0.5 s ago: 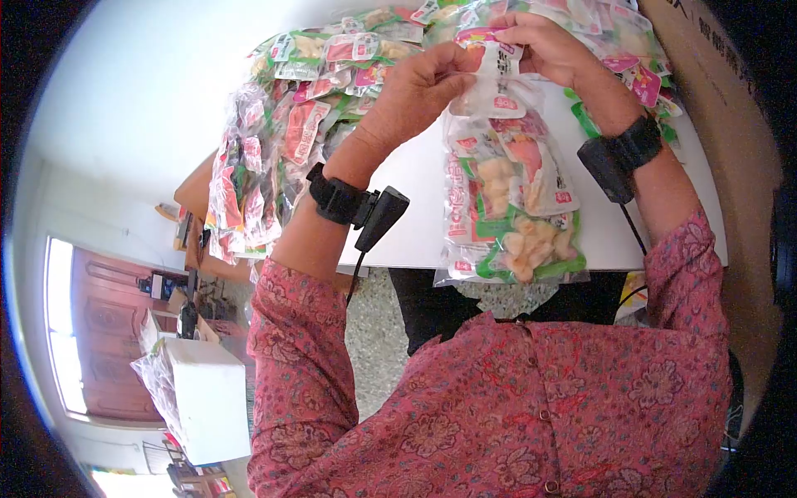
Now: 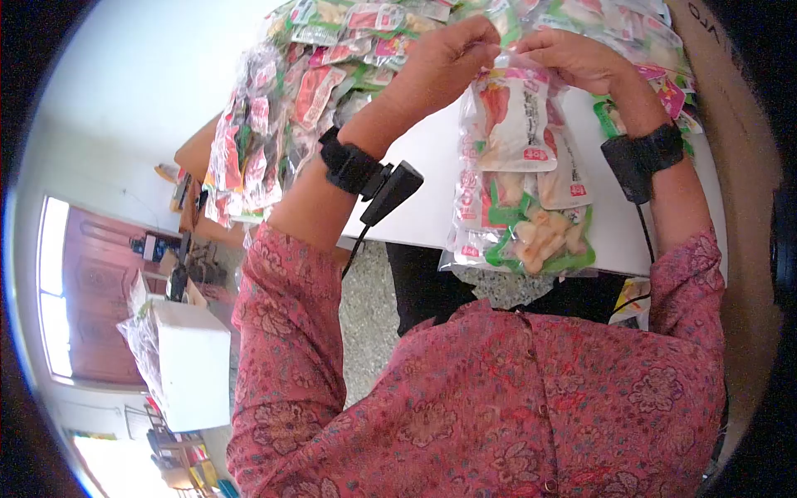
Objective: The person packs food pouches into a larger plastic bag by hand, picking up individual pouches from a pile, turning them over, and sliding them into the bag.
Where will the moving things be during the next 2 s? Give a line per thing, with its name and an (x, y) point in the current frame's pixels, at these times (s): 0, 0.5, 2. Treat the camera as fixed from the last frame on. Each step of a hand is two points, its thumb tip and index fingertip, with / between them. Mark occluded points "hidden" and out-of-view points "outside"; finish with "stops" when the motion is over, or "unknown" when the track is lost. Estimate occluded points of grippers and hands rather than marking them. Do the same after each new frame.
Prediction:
white and pink food pouch: (516, 120) (514, 155) (428, 199)
clear plastic bag of food pouches: (521, 181) (509, 196) (464, 223)
left hand: (495, 53)/(491, 53) (510, 38)/(507, 43) (496, 70)/(495, 64)
right hand: (517, 58)/(506, 59) (525, 108)/(511, 104) (471, 142)/(453, 145)

